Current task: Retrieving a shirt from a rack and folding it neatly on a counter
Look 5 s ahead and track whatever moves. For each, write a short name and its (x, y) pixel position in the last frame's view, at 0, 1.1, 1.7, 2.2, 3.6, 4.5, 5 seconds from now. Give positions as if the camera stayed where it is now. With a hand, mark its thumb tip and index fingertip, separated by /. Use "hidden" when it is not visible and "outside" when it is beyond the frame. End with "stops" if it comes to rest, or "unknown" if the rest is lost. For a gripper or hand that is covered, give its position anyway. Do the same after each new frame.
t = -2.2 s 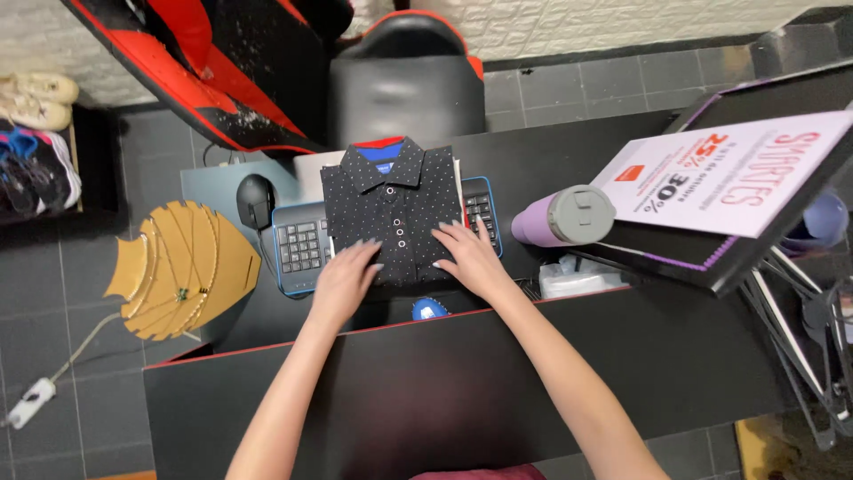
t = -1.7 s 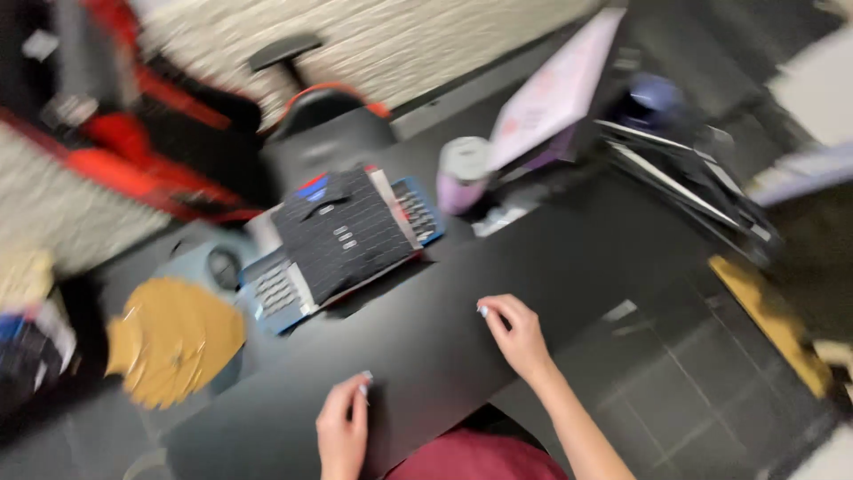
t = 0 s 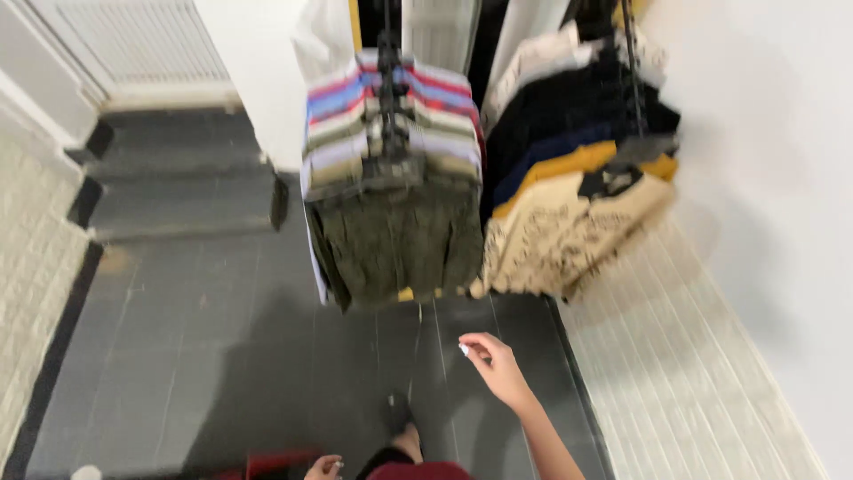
light lavender button-up shirt: (367, 61) (367, 61) (344, 45) (274, 111) (278, 295) outside outside
black plastic hanger: hidden (377, 36) (362, 23) (273, 84) (277, 268) outside outside
left hand: (340, 459)/(343, 454) (337, 73)/(337, 54) (326, 54)/(328, 53) (239, 108)/(240, 105) (318, 309)/(316, 306) outside outside
right hand: (466, 349)/(459, 344) (389, 29)/(385, 30) outside (318, 41)/(310, 32) (244, 225)/(242, 229) outside outside

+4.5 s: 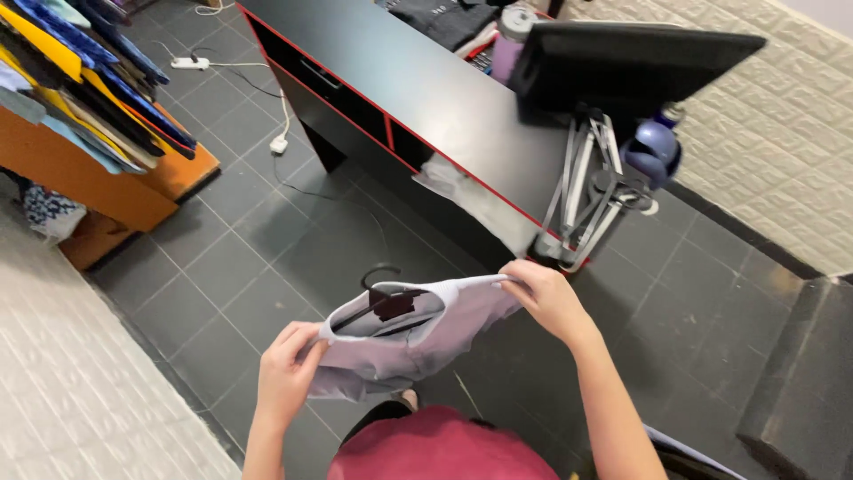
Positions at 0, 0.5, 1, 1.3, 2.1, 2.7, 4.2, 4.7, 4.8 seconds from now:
light lavender button-up shirt: (407, 340) (346, 222) (333, 70) (358, 15) (393, 49) (389, 47) (392, 34) (390, 29) (390, 27)
black plastic hanger: (389, 307) (359, 173) outside outside outside stops
left hand: (327, 339)/(332, 336) (227, 220)/(230, 226) (218, 92)/(211, 108) (243, 41)/(242, 43) (366, 26)/(379, 8) (410, 38)/(422, 28) (415, 21)/(416, 22) (413, 14)/(418, 14) (413, 14)/(416, 15)
right hand: (503, 282)/(503, 285) (472, 193)/(466, 198) (452, 36)/(451, 44) (467, 1)/(463, 8) (468, 54)/(471, 57) (419, 17)/(422, 13) (416, 19)/(417, 15) stops

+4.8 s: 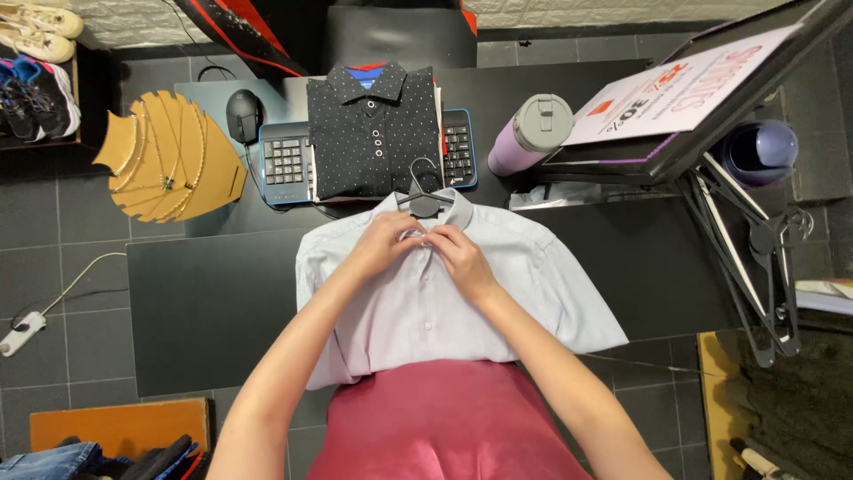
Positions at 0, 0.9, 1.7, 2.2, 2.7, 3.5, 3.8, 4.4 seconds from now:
black plastic hanger: (424, 204) (424, 204) (424, 204) (424, 204) (424, 204) (424, 204) (424, 204) (398, 219)
left hand: (428, 242)/(425, 234) (418, 240)/(422, 236) (420, 270)/(426, 265) (424, 281)/(430, 258) (422, 279)/(419, 278) (420, 274)/(423, 267) (381, 256)/(368, 237) (349, 250)/(334, 226)
right hand: (434, 241)/(424, 238) (434, 249)/(424, 244) (459, 265)/(442, 252) (437, 272)/(433, 271) (436, 282)/(431, 276) (442, 281)/(439, 279) (466, 287)/(464, 279) (409, 221)/(409, 200)

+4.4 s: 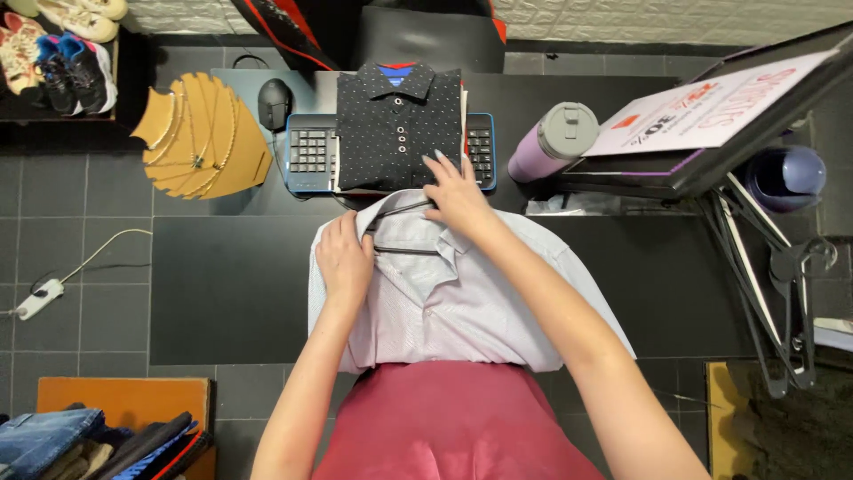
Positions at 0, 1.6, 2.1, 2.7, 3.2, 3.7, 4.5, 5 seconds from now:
light lavender button-up shirt: (437, 293) hidden hidden (462, 285) (460, 287) (454, 293) stops
black plastic hanger: (416, 213) (845, 313) (784, 278) (765, 281) stops
right hand: (426, 216)/(428, 196) outside (754, 272)/(743, 276) (690, 268)/(693, 260) (464, 279)/(483, 292) (458, 293)/(464, 288) (450, 271)/(454, 262) (459, 275)/(460, 265)

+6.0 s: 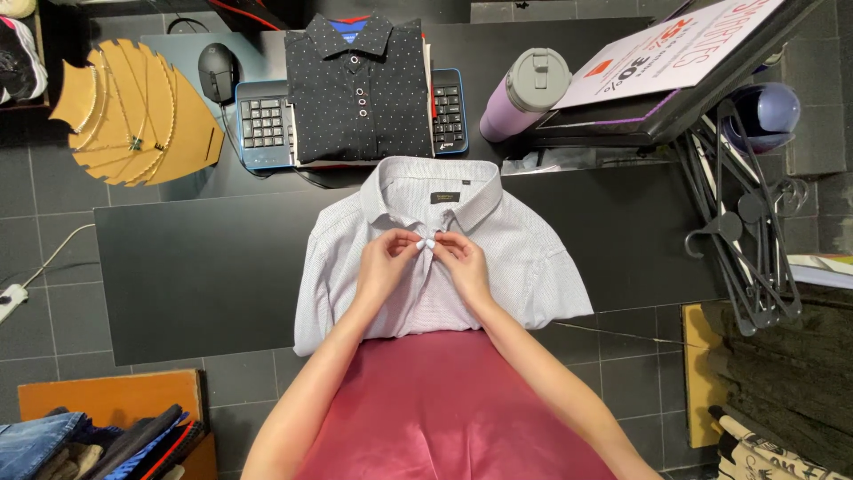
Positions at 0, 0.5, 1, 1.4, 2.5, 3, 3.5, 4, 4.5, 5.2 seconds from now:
left hand: (421, 246)/(420, 238) (420, 246)/(418, 237) (420, 240)/(420, 238) (417, 241)/(415, 236) (396, 223)/(399, 208) (385, 220)/(380, 210) (414, 216)/(416, 210) (413, 211)/(419, 209) (416, 212)/(418, 204) (414, 222)/(411, 204)
right hand: (430, 245)/(436, 233) (429, 247)/(432, 237) (425, 248)/(433, 236) (425, 256)/(434, 233) (445, 221)/(441, 202) (448, 206)/(440, 200) (429, 215)/(425, 211) (424, 215)/(420, 211) (426, 212)/(424, 208) (428, 236)/(427, 232)

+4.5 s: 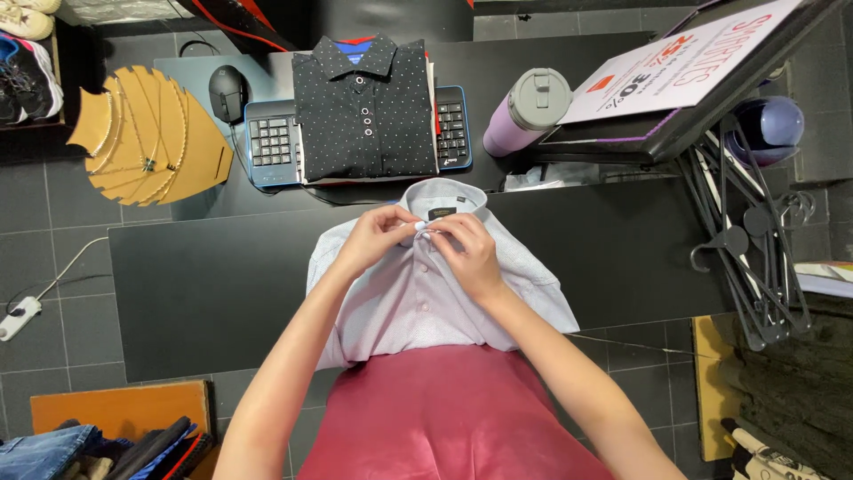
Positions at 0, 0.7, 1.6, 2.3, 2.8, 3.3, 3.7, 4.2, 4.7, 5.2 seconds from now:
left hand: (422, 229)/(423, 220) (419, 239)/(417, 221) (421, 249)/(429, 235) (424, 245)/(430, 233) (423, 252)/(427, 236) (422, 251)/(427, 228) (426, 246)/(431, 242) stops
right hand: (432, 230)/(430, 226) (433, 253)/(433, 249) (433, 251)/(431, 246) (437, 268)/(434, 263) (435, 261)/(432, 258) (437, 254)/(433, 250) (439, 248)/(435, 240) stops

